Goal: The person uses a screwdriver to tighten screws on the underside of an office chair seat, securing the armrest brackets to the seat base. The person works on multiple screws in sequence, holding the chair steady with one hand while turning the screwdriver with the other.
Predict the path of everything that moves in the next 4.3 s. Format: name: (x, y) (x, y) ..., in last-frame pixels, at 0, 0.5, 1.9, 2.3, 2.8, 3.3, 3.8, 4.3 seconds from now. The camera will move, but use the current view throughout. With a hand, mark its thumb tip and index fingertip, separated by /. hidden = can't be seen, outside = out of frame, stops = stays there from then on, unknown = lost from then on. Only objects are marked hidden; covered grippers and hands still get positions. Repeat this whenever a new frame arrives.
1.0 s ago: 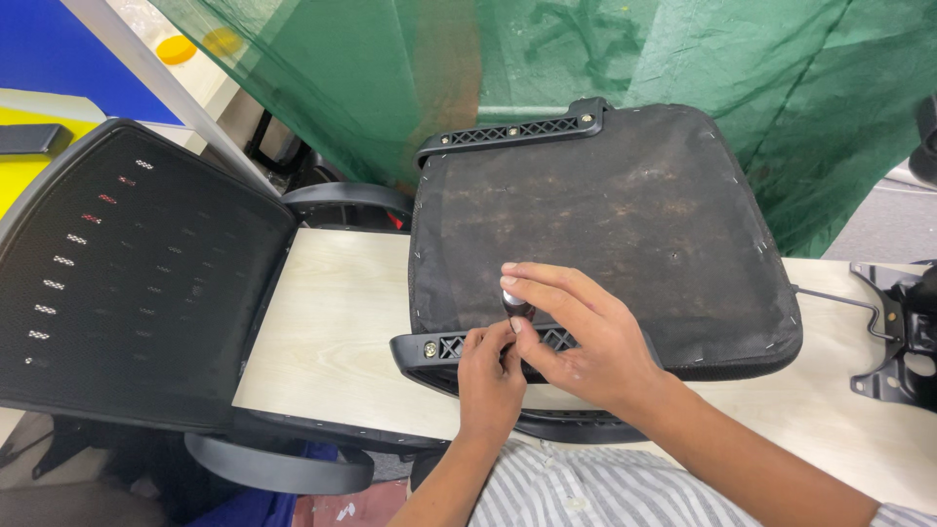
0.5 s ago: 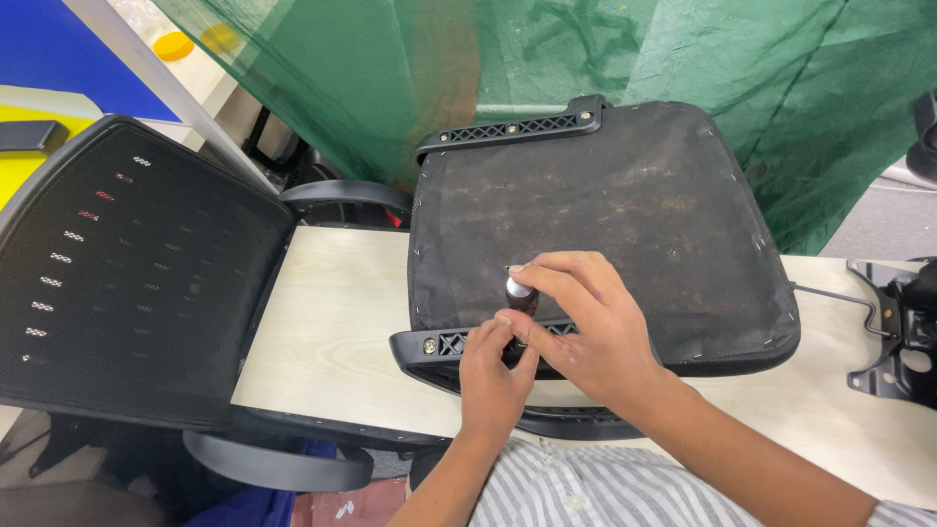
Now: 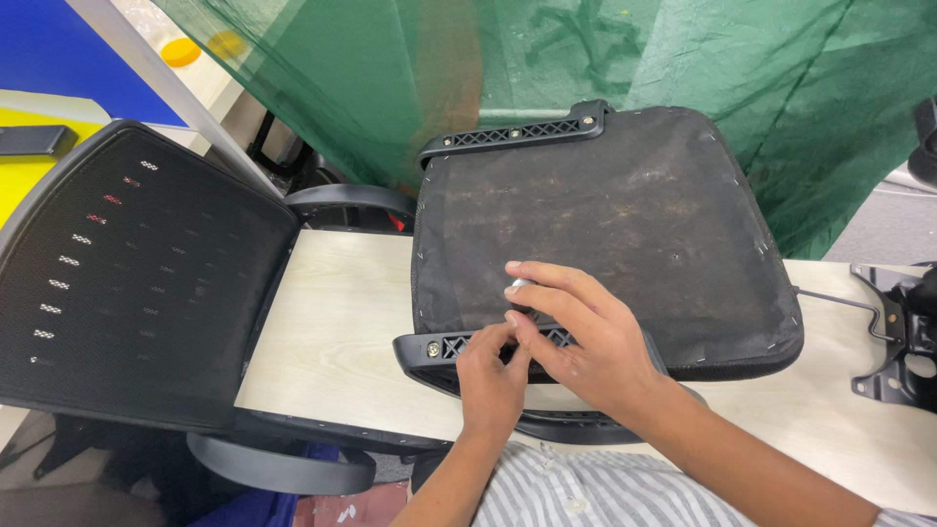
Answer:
right hand: (513, 321)/(515, 292) (522, 323)/(513, 283) (513, 314)/(508, 273) (508, 322)/(515, 281) (499, 328)/(497, 296) (528, 308)/(509, 274) (501, 310)/(537, 286) (506, 312)/(506, 276)

